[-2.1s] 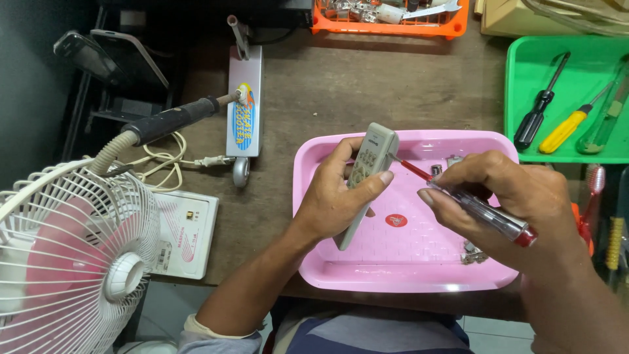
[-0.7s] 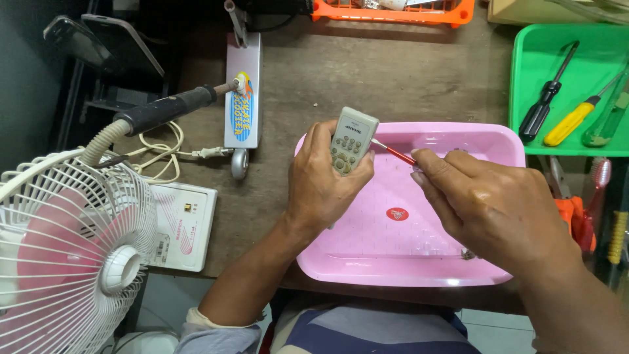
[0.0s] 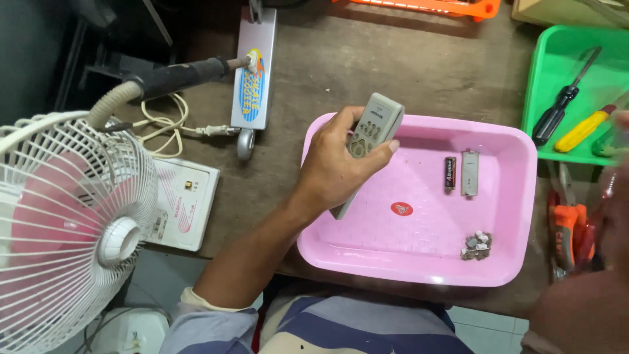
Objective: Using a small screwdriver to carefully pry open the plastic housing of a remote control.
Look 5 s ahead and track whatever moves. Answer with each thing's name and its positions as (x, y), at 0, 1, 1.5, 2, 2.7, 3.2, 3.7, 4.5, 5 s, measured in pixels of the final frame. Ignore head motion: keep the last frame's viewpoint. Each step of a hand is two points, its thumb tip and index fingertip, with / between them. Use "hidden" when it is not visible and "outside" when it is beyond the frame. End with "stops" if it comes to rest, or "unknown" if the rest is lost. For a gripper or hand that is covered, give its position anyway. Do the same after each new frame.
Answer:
grey remote control: (366, 150) (366, 145) (367, 141) (371, 162) (393, 171) (395, 167) (386, 137) (370, 129) (370, 128)
small red screwdriver with clear handle: hidden hidden hidden hidden (447, 127) (455, 122) (496, 105) (449, 143) (448, 144)
left hand: (393, 144)/(377, 125) (387, 153)/(376, 135) (386, 149)/(372, 130) (396, 161)/(396, 132) (409, 194)/(411, 144) (411, 192)/(413, 131) (396, 165)/(389, 124) (389, 151)/(373, 123) (390, 153)/(372, 123)
right hand: (567, 157)/(552, 125) (583, 225)/(575, 198) (575, 227)/(566, 200) (604, 156)/(590, 112) (421, 172)/(417, 145) (424, 160)/(423, 129) (495, 120)/(496, 98) (459, 147)/(452, 134) (459, 152)/(451, 133)

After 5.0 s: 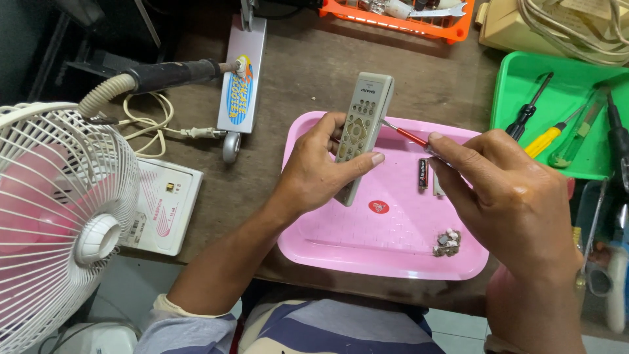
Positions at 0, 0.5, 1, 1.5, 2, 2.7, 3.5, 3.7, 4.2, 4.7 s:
small red screwdriver with clear handle: (432, 149) (430, 155) (421, 153) (425, 152) (428, 163) (422, 162) (419, 158) (420, 159) (417, 165) (414, 165)
left hand: (380, 157)/(362, 129) (379, 156)/(359, 128) (371, 153)/(359, 129) (369, 152)/(356, 127) (371, 152)/(360, 128) (369, 154)/(359, 127) (363, 155)/(348, 129) (364, 155)/(349, 128) stops
right hand: (442, 158)/(436, 140) (438, 162)/(429, 146) (427, 165)/(418, 146) (424, 163)/(424, 152) (425, 169)/(422, 149) (423, 176)/(420, 154) (417, 166)/(416, 161) (417, 166)/(417, 158) (414, 173)/(414, 154) (414, 176)/(412, 158)

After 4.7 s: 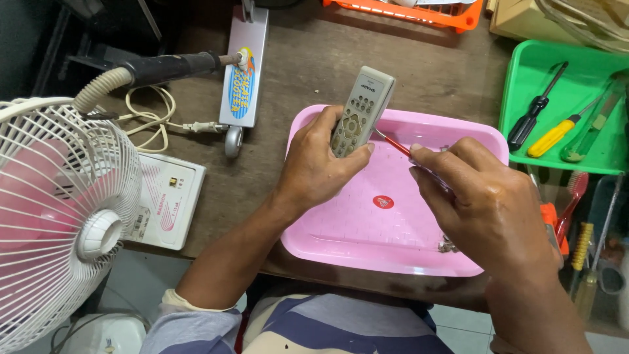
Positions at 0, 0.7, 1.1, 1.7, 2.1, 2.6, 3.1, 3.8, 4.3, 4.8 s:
grey remote control: (357, 124) (353, 125) (355, 120) (390, 148) (399, 154) (399, 153) (393, 161) (376, 164) (358, 148) (356, 143)
small red screwdriver with clear handle: (418, 158) (414, 156) (414, 157) (468, 109) (470, 111) (464, 122) (449, 126) (445, 119) (421, 179) (412, 186)
left hand: (368, 148)/(356, 123) (363, 147)/(350, 125) (368, 145)/(350, 121) (397, 181)/(395, 137) (402, 198)/(401, 128) (368, 138)/(368, 144) (403, 188)/(398, 125) (391, 161)/(382, 128) (374, 140)/(357, 96) (368, 131)/(338, 93)
right hand: (418, 170)/(415, 151) (410, 165)/(415, 159) (413, 163)/(415, 150) (446, 126)/(454, 115) (427, 153)/(454, 122) (417, 166)/(445, 130) (410, 169)/(435, 134) (433, 133)/(436, 125) (416, 187)/(415, 173) (415, 195)/(408, 177)

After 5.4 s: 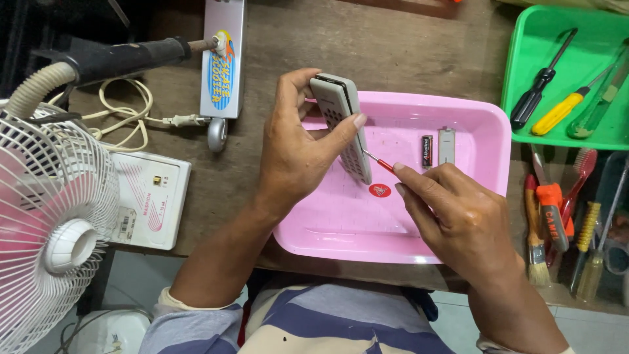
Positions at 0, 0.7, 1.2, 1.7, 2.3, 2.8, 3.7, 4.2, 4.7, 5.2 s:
left hand: (360, 117)/(324, 77) (365, 127)/(323, 81) (368, 129)/(322, 81) (366, 126)/(320, 81) (370, 131)/(324, 81) (374, 138)/(329, 82) (369, 134)/(326, 79) stops

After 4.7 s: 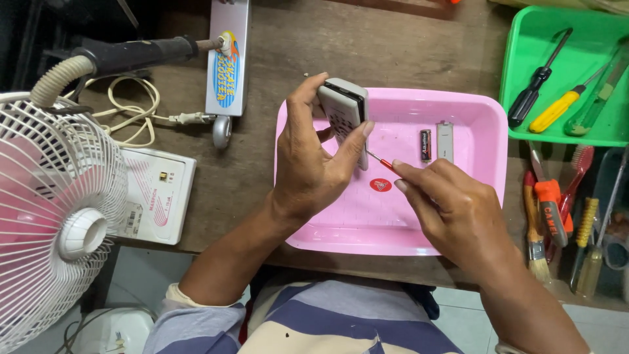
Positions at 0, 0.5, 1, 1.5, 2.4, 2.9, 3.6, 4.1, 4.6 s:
grey remote control: (347, 119) (347, 119) (348, 120) (355, 120) (377, 138) (380, 137) (393, 157) (398, 162) (420, 185)
small red screwdriver with clear handle: (400, 173) (400, 175) (400, 175) (428, 181) (420, 161) (430, 161) (432, 163) (440, 160) (446, 167)
left hand: (370, 130)/(325, 80) (370, 130)/(325, 79) (369, 131)/(323, 83) (378, 131)/(334, 81) (372, 125)/(352, 75) (369, 126)/(354, 80) (389, 153)/(373, 112) (384, 150)/(370, 99) (415, 172)/(438, 165)
right hand: (403, 185)/(395, 163) (403, 188)/(398, 165) (401, 188)/(394, 166) (423, 187)/(416, 162) (399, 190)/(413, 162) (407, 183)/(421, 163) (409, 185)/(423, 163) (420, 184)/(432, 162) (447, 179)/(437, 166)

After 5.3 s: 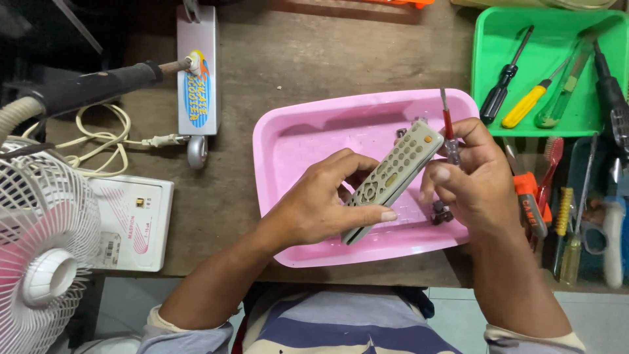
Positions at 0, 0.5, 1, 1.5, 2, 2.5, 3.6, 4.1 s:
grey remote control: (392, 180) (392, 186) (382, 190) (359, 168) (343, 156) (346, 159) (341, 157) (347, 149)
small red screwdriver with clear handle: (451, 144) (452, 144) (436, 155) (439, 144) (423, 152) (413, 159) (503, 124) (491, 134)
left hand: (390, 215)/(385, 176) (391, 211)/(391, 172) (393, 208)/(387, 161) (372, 179)/(365, 136) (355, 158)/(335, 104) (361, 156)/(344, 104) (353, 148)/(334, 108) (357, 145)/(343, 103)
right hand: (435, 167)/(442, 141) (421, 167)/(442, 139) (403, 182)/(428, 153) (435, 150)/(434, 143) (417, 156)/(420, 144) (407, 162)/(409, 148) (486, 113)/(501, 114) (478, 132)/(492, 113)

